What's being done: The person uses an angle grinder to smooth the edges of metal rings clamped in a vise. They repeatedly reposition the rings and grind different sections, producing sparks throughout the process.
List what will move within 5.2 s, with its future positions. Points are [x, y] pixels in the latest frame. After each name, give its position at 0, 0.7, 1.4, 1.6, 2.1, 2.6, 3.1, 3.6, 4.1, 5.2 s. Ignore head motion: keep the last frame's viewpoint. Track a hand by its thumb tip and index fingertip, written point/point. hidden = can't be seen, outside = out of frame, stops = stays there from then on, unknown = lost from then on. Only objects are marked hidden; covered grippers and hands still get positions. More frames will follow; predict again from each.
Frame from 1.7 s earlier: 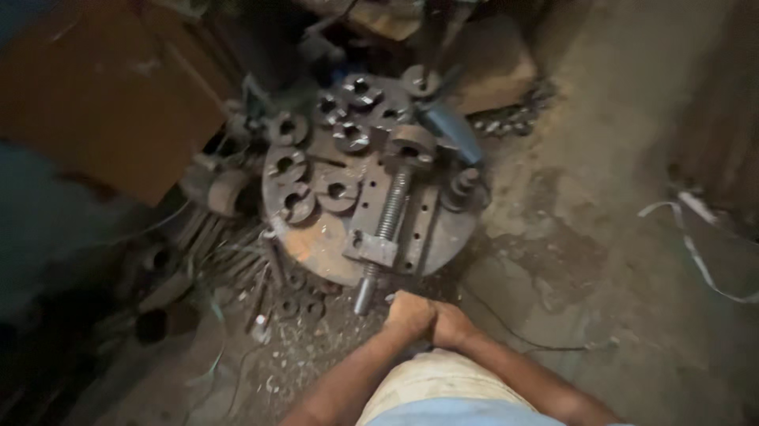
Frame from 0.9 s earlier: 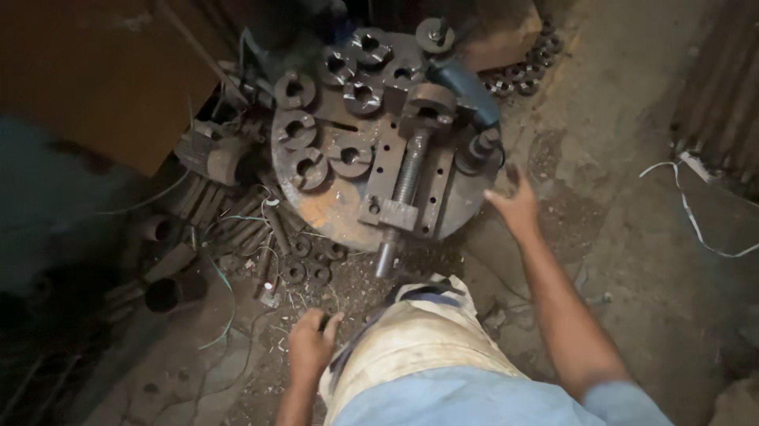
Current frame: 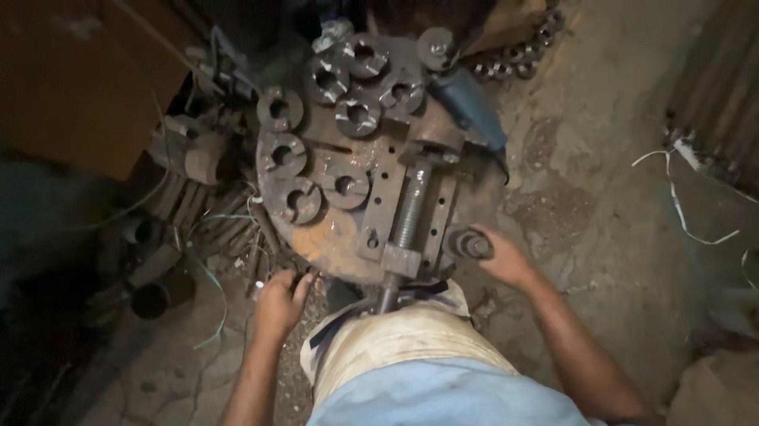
angle grinder: [464, 95] [472, 92] [567, 305] [546, 280] [529, 249] [504, 229] [493, 219] [497, 219] stops
left hand: [310, 279]/[299, 281] [304, 335]/[296, 332] [473, 295]/[467, 252] [467, 280]/[457, 259] [456, 251]/[444, 238] [451, 227]/[438, 212] [445, 222]/[429, 207] [448, 222]/[432, 207] stops
right hand: [467, 248]/[470, 210] [485, 124]/[494, 102] [626, 387]/[569, 345] [595, 348]/[569, 326] [588, 312]/[603, 293] [542, 298]/[576, 281] [537, 295]/[552, 286] [548, 299]/[562, 289] [551, 299]/[564, 290] [545, 294]/[559, 286]

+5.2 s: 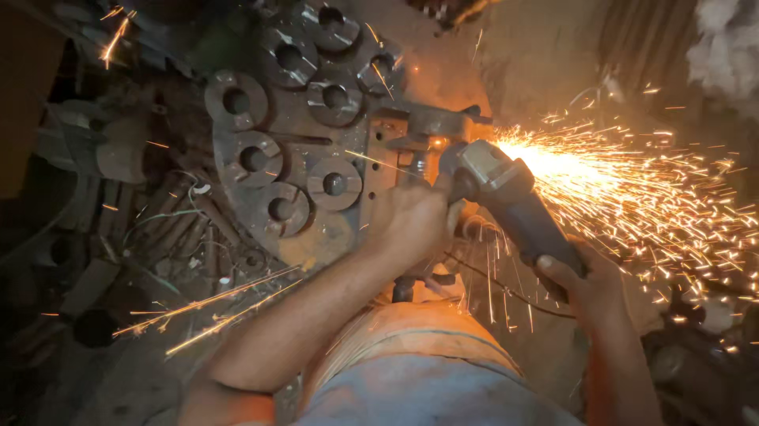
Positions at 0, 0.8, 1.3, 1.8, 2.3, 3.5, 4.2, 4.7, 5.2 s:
angle grinder: [512, 206] [509, 205] [510, 207] [502, 205] [508, 205] [507, 215] [505, 209] [512, 209] [496, 210]
left hand: [458, 209]/[439, 196] [451, 204]/[436, 191] [454, 209]/[440, 183] [451, 211]/[435, 191] [457, 213]/[438, 196] [452, 216]/[433, 185] [452, 212]/[434, 195] [454, 214]/[437, 192] [442, 212]/[423, 193]
right hand: [543, 261]/[549, 248] [532, 257]/[549, 237] [530, 262]/[542, 245] [531, 262]/[542, 249] [532, 265]/[542, 250] [531, 274]/[555, 250] [529, 269]/[546, 252] [532, 269]/[549, 253] [521, 271]/[529, 256]

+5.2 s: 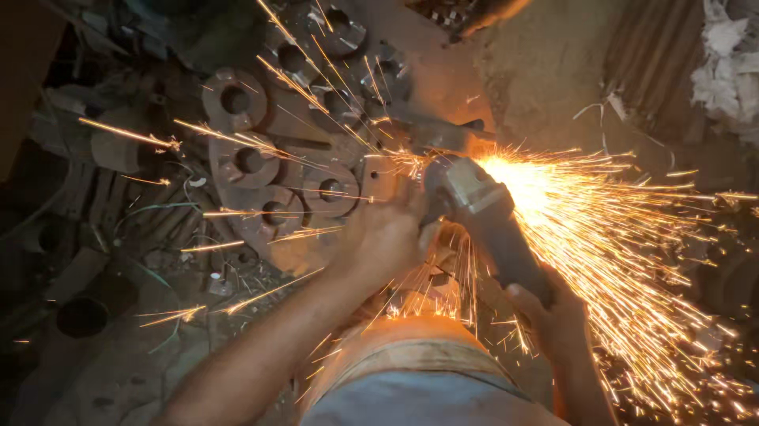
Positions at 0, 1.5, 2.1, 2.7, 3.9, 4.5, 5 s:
angle grinder: [492, 227] [498, 220] [515, 235] [497, 234] [489, 235] [492, 231] [499, 233]
left hand: [438, 227]/[420, 206] [444, 221]/[429, 199] [462, 226]/[447, 210] [444, 231]/[429, 211] [444, 229]/[425, 215] [440, 229]/[428, 209] [446, 227]/[428, 211]
right hand: [514, 289]/[523, 273] [516, 274]/[527, 256] [525, 291]/[541, 273] [514, 294]/[542, 270] [507, 295]/[527, 274] stops

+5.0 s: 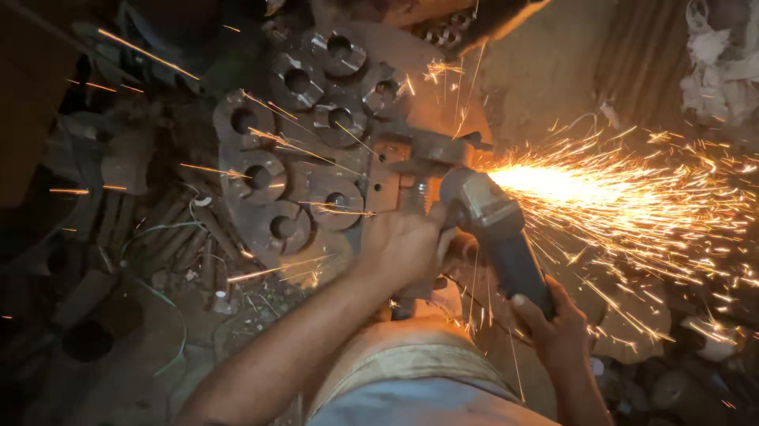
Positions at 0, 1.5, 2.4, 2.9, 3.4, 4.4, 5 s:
angle grinder: [503, 239] [504, 241] [485, 238] [480, 241] [495, 234] [498, 239] [494, 241]
left hand: [451, 235]/[432, 219] [451, 234]/[429, 222] [430, 232]/[416, 202] [422, 235]/[412, 208] [446, 223]/[432, 206] [449, 229]/[436, 212] [447, 230]/[434, 212]
right hand: [515, 298]/[534, 276] [512, 300]/[533, 276] [503, 298]/[517, 279] [492, 301]/[507, 278] [503, 289]/[526, 271] [506, 299]/[518, 286] [502, 301]/[514, 292]

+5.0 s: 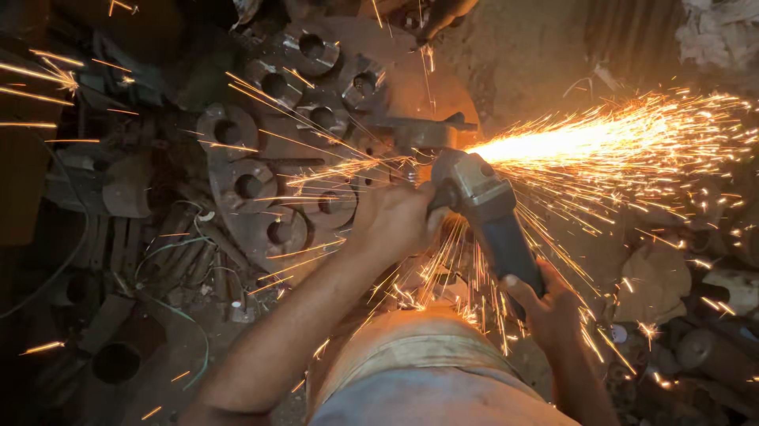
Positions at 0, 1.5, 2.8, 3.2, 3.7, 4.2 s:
angle grinder: [493, 219] [509, 211] [477, 206] [495, 199] [494, 194] [488, 199]
left hand: [444, 214]/[429, 198] [455, 213]/[431, 201] [422, 214]/[398, 205] [436, 210]/[414, 202] [432, 205]/[416, 199] [421, 215]/[405, 206]
right hand: [510, 278]/[521, 268] [540, 267]/[552, 248] [511, 257]/[528, 233] [534, 253]/[545, 231] [544, 243]/[553, 223] [538, 252]/[547, 230]

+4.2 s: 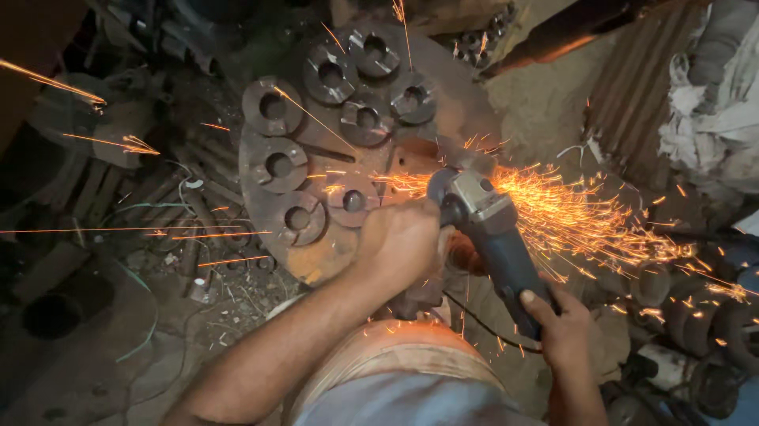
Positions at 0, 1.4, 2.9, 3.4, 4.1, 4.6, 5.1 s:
angle grinder: [497, 234] [500, 240] [504, 254] [491, 253] [511, 256] [505, 249] [490, 249]
left hand: [438, 235]/[425, 223] [458, 239]/[438, 225] [459, 240]/[440, 226] [451, 240]/[433, 225] [465, 243]/[444, 226] [461, 236]/[441, 223] [454, 235]/[433, 223]
right hand: [528, 295]/[537, 276] [522, 298]/[526, 286] [511, 315]/[530, 297] [501, 314]/[515, 297] [516, 313]/[536, 300] [511, 304]/[528, 291] [504, 307]/[504, 297]

